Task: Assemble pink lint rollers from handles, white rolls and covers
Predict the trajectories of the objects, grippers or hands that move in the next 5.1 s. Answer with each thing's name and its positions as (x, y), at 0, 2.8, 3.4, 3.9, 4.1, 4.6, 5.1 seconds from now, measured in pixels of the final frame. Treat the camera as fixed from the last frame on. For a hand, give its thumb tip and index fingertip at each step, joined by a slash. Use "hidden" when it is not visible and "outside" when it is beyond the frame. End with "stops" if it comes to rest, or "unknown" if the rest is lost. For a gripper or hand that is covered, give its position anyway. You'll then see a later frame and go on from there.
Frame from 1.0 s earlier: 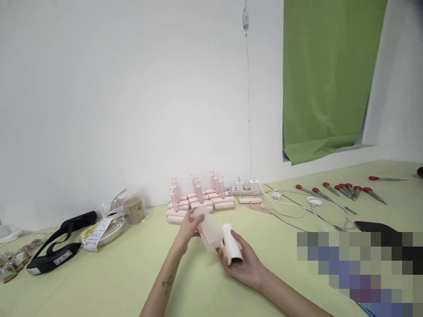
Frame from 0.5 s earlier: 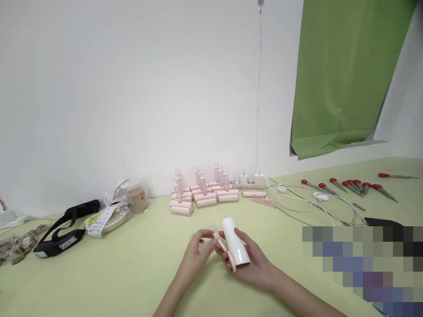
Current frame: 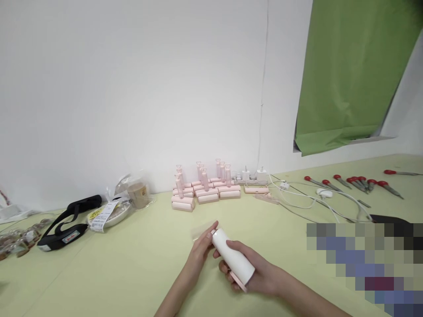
white lint roll: (233, 256) (217, 257) (205, 246) (198, 243) (206, 248) (212, 250) (217, 262)
pink roller frame: (256, 190) (256, 190) (247, 189) (228, 254) (219, 253) (223, 254) (230, 275)
left hand: (209, 230)/(214, 221) (216, 236)/(223, 240) (203, 226)/(219, 243) (189, 226)/(192, 224) (197, 229)/(201, 224) (210, 230)/(208, 223) (227, 286)/(220, 250)
right hand: (227, 240)/(218, 256) (252, 207)/(242, 209) (244, 186)/(243, 183) (220, 226)/(211, 225) (210, 229)/(207, 222) (214, 229)/(211, 219) (235, 265)/(231, 260)

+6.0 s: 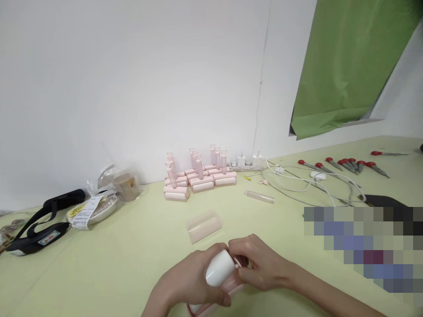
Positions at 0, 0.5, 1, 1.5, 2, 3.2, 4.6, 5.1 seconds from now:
white lint roll: (217, 271) (214, 256) (225, 219) (228, 246) (229, 250) (231, 252) (227, 259) (227, 259)
translucent pink roller cover: (204, 225) (204, 225) (203, 225) (231, 254) (231, 255) (232, 258) (226, 265) (226, 265)
pink roller frame: (228, 286) (223, 266) (236, 216) (222, 235) (224, 237) (229, 242) (231, 248) (231, 248)
translucent pink handle tube: (260, 196) (260, 196) (260, 196) (260, 196) (260, 196) (229, 236) (214, 234) (215, 228)
pink handle cap with loop: (264, 182) (264, 182) (264, 182) (264, 182) (264, 182) (264, 182) (263, 181) (217, 207)
left hand: (228, 304)/(230, 264) (223, 268)/(223, 233) (205, 238)/(189, 214) (220, 261)/(219, 233) (221, 261)/(218, 236) (221, 260)/(218, 238) (239, 224)/(217, 194) (232, 221)/(222, 228)
right hand: (247, 272)/(246, 270) (235, 278)/(223, 252) (232, 220)/(227, 204) (231, 239)/(221, 227) (231, 248)/(220, 235) (240, 231)/(240, 233) (255, 184)/(255, 182) (216, 206)/(213, 213)

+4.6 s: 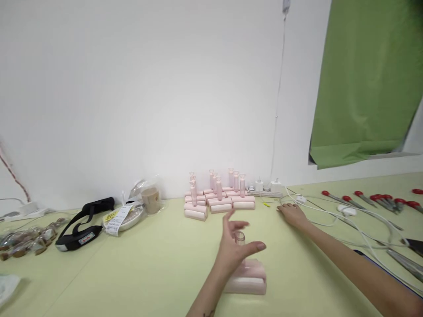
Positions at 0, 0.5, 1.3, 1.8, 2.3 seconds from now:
pink handle cap with loop: (282, 208) (242, 225) (241, 229) (239, 229) (242, 225)
left hand: (262, 244)/(238, 215) (254, 241)/(244, 248) (230, 225)/(241, 247) (228, 233)/(242, 248) (239, 232)/(244, 250)
right hand: (273, 209)/(273, 208) (240, 224)/(236, 231) (237, 232)/(241, 238) (227, 230)/(218, 239) (230, 226)/(223, 250)

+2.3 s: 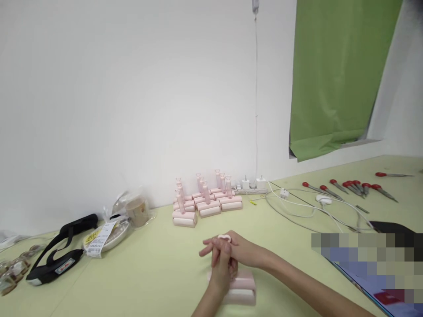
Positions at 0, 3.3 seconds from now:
translucent pink handle tube: (226, 259) (206, 201)
pink handle cap with loop: (224, 239) (204, 187)
left hand: (224, 242)/(231, 258) (172, 228)/(172, 225)

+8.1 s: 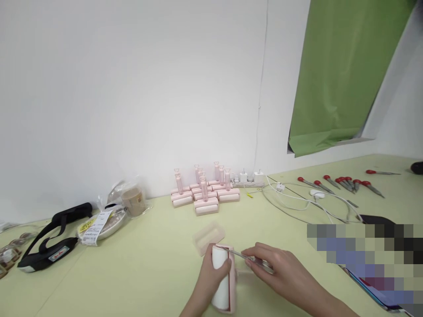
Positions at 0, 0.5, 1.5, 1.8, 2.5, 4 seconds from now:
white lint roll: (221, 277) (227, 284) (248, 240) (239, 230) (197, 232) (207, 213)
pink roller frame: (232, 280) (245, 289) (269, 249) (270, 246) (273, 244) (273, 244)
translucent pink handle tube: (244, 276) (257, 292) (270, 249) (274, 248) (283, 246) (283, 246)
thin metal prying tool: (243, 255) (250, 262) (265, 232) (267, 228) (220, 235) (216, 192)
left hand: (230, 260)/(226, 253) (241, 269)/(233, 260) (257, 231)/(247, 226) (251, 222)/(236, 215) (202, 234)/(196, 227) (212, 213)/(209, 204)
right hand: (252, 260)/(243, 261) (260, 265)/(252, 269) (270, 234)/(261, 233) (269, 230)/(262, 230) (225, 237)/(214, 233) (218, 192)/(214, 193)

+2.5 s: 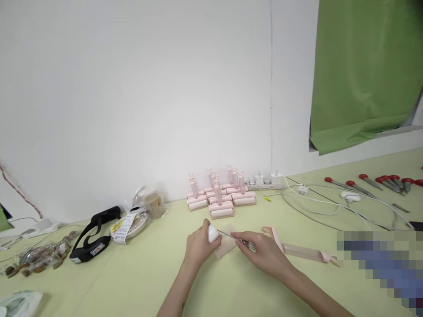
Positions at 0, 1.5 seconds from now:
white lint roll: (212, 234) (221, 216)
thin metal prying tool: (235, 238) (228, 195)
left hand: (217, 236)/(211, 230) (226, 216)/(222, 207)
right hand: (239, 240)/(229, 236) (230, 195)/(227, 196)

